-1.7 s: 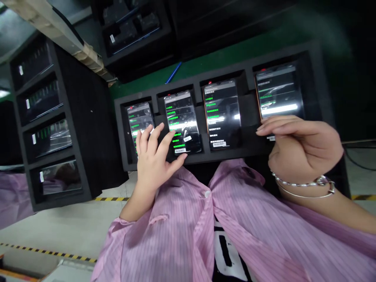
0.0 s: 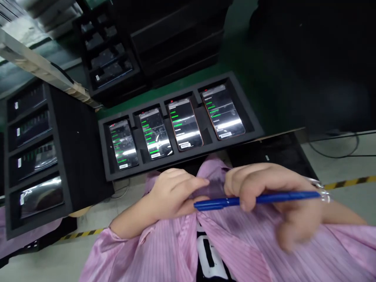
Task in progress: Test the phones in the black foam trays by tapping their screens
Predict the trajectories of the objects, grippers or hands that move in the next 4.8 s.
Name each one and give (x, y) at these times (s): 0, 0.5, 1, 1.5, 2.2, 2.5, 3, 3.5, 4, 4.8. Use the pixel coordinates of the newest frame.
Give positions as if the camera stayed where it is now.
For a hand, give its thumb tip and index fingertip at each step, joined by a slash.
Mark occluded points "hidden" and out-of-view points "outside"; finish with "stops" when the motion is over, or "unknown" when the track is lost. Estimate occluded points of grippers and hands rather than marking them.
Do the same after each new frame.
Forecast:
blue pen: (261, 199) (317, 130) (283, 122) (230, 141) (232, 138) (183, 153) (168, 161) (183, 168) (177, 80) (167, 94)
blue pen cap: (209, 205) (186, 185) (106, 162) (110, 163) (110, 169) (115, 177) (123, 178) (143, 188) (140, 104) hidden
left hand: (210, 206)/(209, 186) (200, 185)/(192, 180) (112, 155)/(117, 156) (116, 158)/(119, 155) (113, 167)/(118, 162) (116, 173)/(119, 168) (123, 175)/(125, 171) (149, 194)/(140, 188) (153, 112)/(140, 105) (127, 164)/(117, 156)
right hand: (290, 266)/(244, 211) (272, 134)/(289, 138) (248, 124)/(266, 126) (200, 142)/(214, 146) (190, 141)/(204, 144) (143, 166)/(152, 162) (125, 174)/(135, 174) (133, 195)/(148, 192) (186, 160)/(190, 151) (187, 160)/(182, 147)

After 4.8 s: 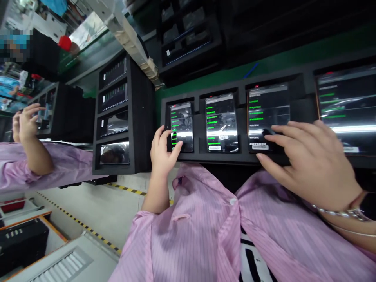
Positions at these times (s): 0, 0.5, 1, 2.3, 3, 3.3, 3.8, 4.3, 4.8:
left hand: (181, 142)/(172, 132) (181, 139)/(168, 122) (182, 138)/(170, 125) (196, 157)/(185, 140) (195, 157)/(186, 140) (196, 158)/(186, 141) (184, 141)/(168, 124) (183, 138)/(170, 121) (181, 138)/(170, 123)
right hand: (259, 157)/(259, 140) (254, 151)/(263, 125) (255, 156)/(267, 127) (247, 155)/(258, 138) (247, 156)/(257, 138) (248, 156)/(258, 138) (247, 158)/(258, 129) (296, 153)/(320, 119) (316, 149)/(329, 134)

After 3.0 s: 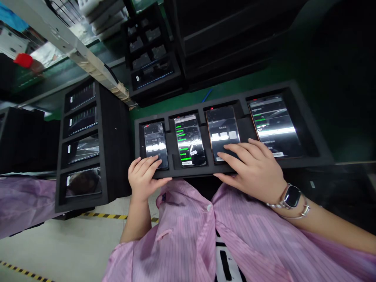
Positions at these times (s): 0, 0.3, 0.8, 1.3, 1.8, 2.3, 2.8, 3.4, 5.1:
left hand: (173, 177)/(162, 161) (173, 177)/(163, 162) (160, 163)/(144, 147) (159, 159)/(145, 144) (158, 159)/(146, 146) (158, 160)/(144, 145) (158, 160)/(144, 146) (158, 159)/(145, 146) (155, 158)/(146, 143)
right hand: (216, 171)/(220, 155) (216, 171)/(221, 155) (215, 173)/(219, 147) (248, 166)/(256, 138) (261, 159)/(267, 147) (261, 156)/(270, 148) stops

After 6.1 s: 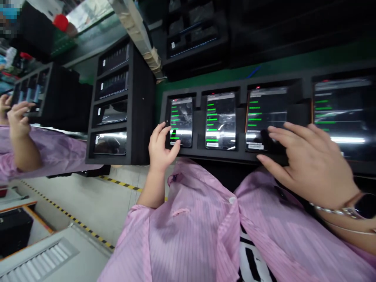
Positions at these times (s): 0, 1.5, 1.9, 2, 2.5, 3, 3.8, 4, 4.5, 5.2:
left hand: (178, 140)/(171, 128) (180, 136)/(170, 119) (180, 113)/(177, 109) (184, 115)/(181, 115) (182, 111)/(179, 108) (229, 146)/(234, 130) (270, 184)/(288, 170) (273, 185)/(291, 170) (175, 141)/(167, 130) (172, 141)/(168, 131)
right hand: (259, 157)/(265, 131) (318, 134)/(350, 99) (276, 103)/(270, 108) (265, 108)/(264, 114) (328, 101)/(322, 102) (266, 132)/(259, 127) (221, 155)/(210, 133) (218, 153)/(210, 133) (258, 157)/(280, 128) (254, 158)/(276, 130)

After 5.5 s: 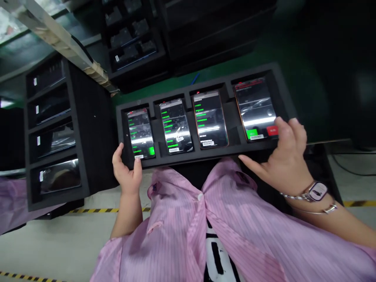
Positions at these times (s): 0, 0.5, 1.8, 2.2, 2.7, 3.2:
left hand: (138, 159)/(120, 147) (138, 160)/(126, 149) (140, 158)/(133, 148) (139, 156)/(133, 146) (139, 156)/(124, 142) (135, 132)/(130, 129)
right hand: (238, 156)/(275, 125) (216, 164)/(223, 138) (207, 159)/(208, 143) (207, 156)/(209, 148) (251, 146)/(262, 138) (266, 110)/(276, 86)

